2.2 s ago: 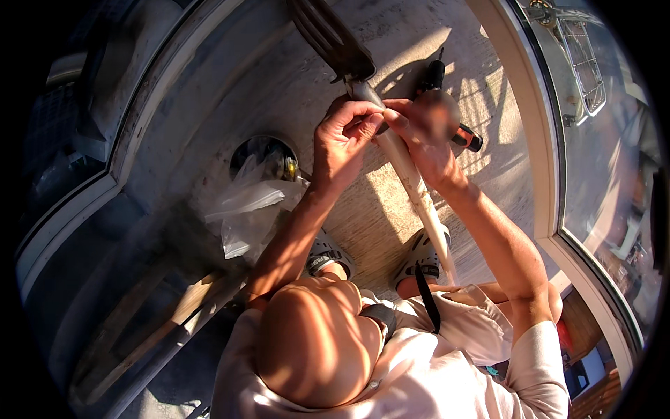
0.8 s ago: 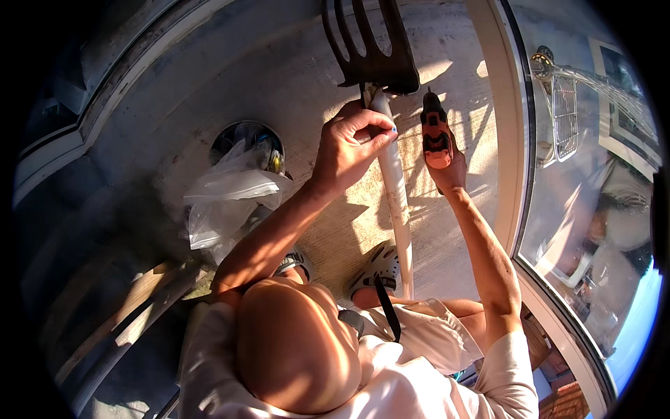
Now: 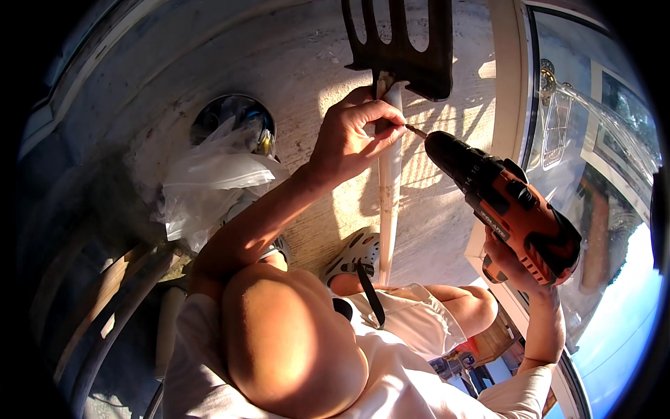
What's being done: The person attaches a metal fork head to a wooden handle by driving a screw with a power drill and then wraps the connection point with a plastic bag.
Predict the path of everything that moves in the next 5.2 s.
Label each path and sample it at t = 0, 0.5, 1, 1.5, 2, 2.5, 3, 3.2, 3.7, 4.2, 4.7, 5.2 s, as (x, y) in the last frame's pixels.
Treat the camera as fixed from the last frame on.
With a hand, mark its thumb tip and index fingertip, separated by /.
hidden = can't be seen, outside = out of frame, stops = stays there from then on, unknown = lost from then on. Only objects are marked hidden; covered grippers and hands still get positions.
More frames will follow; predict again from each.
four-tined garden fork with wooden handle: (390, 138) (392, 140) (394, 141) (391, 141) (393, 144) (390, 144) (391, 144) (391, 144) (391, 146) (392, 148) (385, 144) (374, 135)
orange and black cordless drill: (508, 209) (510, 208) (520, 205) (519, 211) (517, 217) (514, 217) (513, 222) (512, 222) (509, 226) (502, 226) (532, 241) (453, 164)
small metal screw: (405, 125) (405, 125) (408, 126) (403, 127) (403, 130) (398, 130) (401, 131) (401, 131) (401, 132) (398, 132) (390, 130) (375, 127)
left hand: (399, 130)/(400, 122) (398, 129)/(400, 122) (402, 133)/(404, 121) (389, 112)/(386, 96) (375, 98)/(408, 106) (372, 100)/(405, 104) (373, 99)/(405, 102) (373, 99)/(406, 99) (373, 101)/(406, 112) (375, 101)/(409, 103) (377, 98)/(409, 110) (379, 124)/(378, 95)
right hand: (486, 247)/(493, 216) (489, 249)/(498, 210) (497, 248)/(502, 221) (497, 247)/(502, 221) (490, 262)/(495, 222) (486, 271)/(493, 225) (502, 259)/(507, 228) (500, 260)/(505, 227) (489, 270)/(493, 235) (484, 266)/(496, 215) (512, 289)/(524, 247) (429, 174)/(444, 151)

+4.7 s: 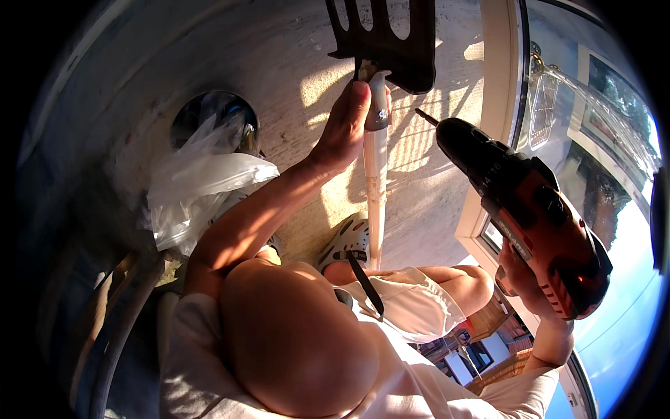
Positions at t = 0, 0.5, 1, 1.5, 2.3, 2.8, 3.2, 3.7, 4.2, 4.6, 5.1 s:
four-tined garden fork with wooden handle: (376, 130) (382, 124) (362, 125) (392, 141) (406, 135) (396, 91) (365, 67) (339, 72) stops
orange and black cordless drill: (528, 218) (448, 147) (390, 102) (423, 115) (423, 115) (423, 115) (423, 115) (423, 115) (423, 115) (390, 100) (377, 100)
small metal screw: (382, 115) (367, 113) (351, 112) (355, 120) hidden hidden hidden hidden hidden hidden hidden
left hand: (369, 84)/(399, 95) (372, 110)/(368, 81) (342, 79)/(360, 90) (393, 91)/(383, 108) (428, 77)/(410, 93) (358, 32)/(397, 40) (344, 95)/(354, 97) (348, 133)/(338, 114) (330, 154)/(321, 129) (330, 200)/(329, 187) (320, 199)/(321, 184)
right hand: (511, 264)/(520, 224) (418, 157)/(432, 133) (377, 119)/(397, 91) (359, 231)/(356, 226) (389, 211)/(388, 204) (376, 206)/(380, 205) (359, 179)/(368, 188) (343, 175)/(347, 176) (383, 147)/(389, 129) (381, 129)/(393, 98) (378, 120)/(388, 93)

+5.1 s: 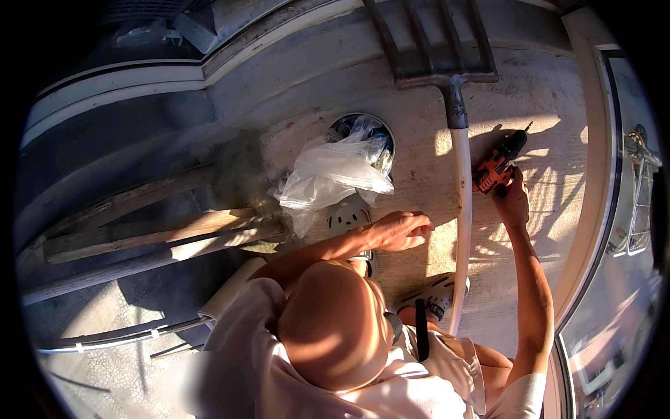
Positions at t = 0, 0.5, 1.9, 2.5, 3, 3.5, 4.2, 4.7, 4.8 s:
clear plastic bag: (337, 172) (337, 172) (366, 161) (366, 150) (356, 153) (355, 164) (367, 145) (371, 144) (374, 143)
left hand: (422, 240)/(428, 228) (318, 228)/(305, 219) (361, 157)/(366, 141) (354, 166)/(366, 149) (328, 147)/(329, 123) (342, 175)/(341, 145) (368, 180)/(366, 156) (374, 172)/(374, 164) (372, 173)/(375, 164)
right hand: (501, 191)/(515, 166) (510, 184)/(519, 162) (384, 192)/(379, 159) (387, 166)/(384, 146) (368, 153)/(365, 134) (373, 146)/(363, 131) (383, 157)/(374, 138) (396, 167)/(382, 138) (397, 164)/(384, 135)

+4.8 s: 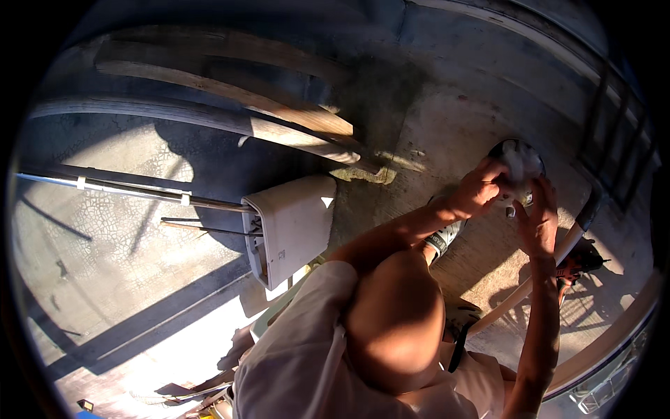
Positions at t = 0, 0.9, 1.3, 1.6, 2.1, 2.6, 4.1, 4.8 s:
clear plastic bag: (517, 174) (507, 153) (502, 145) (501, 140) (496, 142) (499, 151) (517, 171) (482, 147)
long pale wooden pole: (201, 115) (201, 115) (201, 115) (132, 81) (137, 72) (155, 79) (175, 93) (175, 93)
left hand: (499, 194)/(508, 190) (471, 205)/(495, 183) (261, 106)/(235, 122) (224, 76)/(234, 81) (211, 76)/(221, 87) (213, 79)/(223, 87) (492, 187)/(524, 175) (453, 138)/(460, 140)
right hand: (520, 204)/(532, 178) (501, 184)/(513, 161) (498, 177)/(514, 154) (497, 173)/(512, 150) (495, 167)/(513, 145) (497, 176)/(514, 154) (483, 189)/(488, 187) (560, 252)/(565, 247)

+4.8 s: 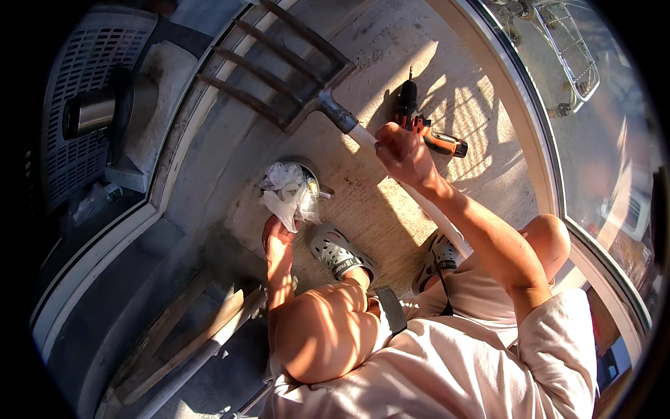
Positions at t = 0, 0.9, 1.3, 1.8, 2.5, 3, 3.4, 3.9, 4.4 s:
orange and black cordless drill: (416, 124) (445, 144) (544, 367) outside hidden hidden hidden hidden hidden
clear plastic bag: (287, 193) (287, 198) (250, 326) (123, 406) hidden hidden hidden hidden hidden
round metal tin of hardware: (294, 184) (298, 198) (242, 329) outside hidden hidden hidden hidden hidden
left hand: (270, 220)/(277, 211) (287, 205)/(290, 198) (235, 327)/(251, 309) outside/(124, 404) unknown
right hand: (381, 149)/(380, 140) (469, 174)/(473, 162) (541, 372)/(540, 371) outside unknown

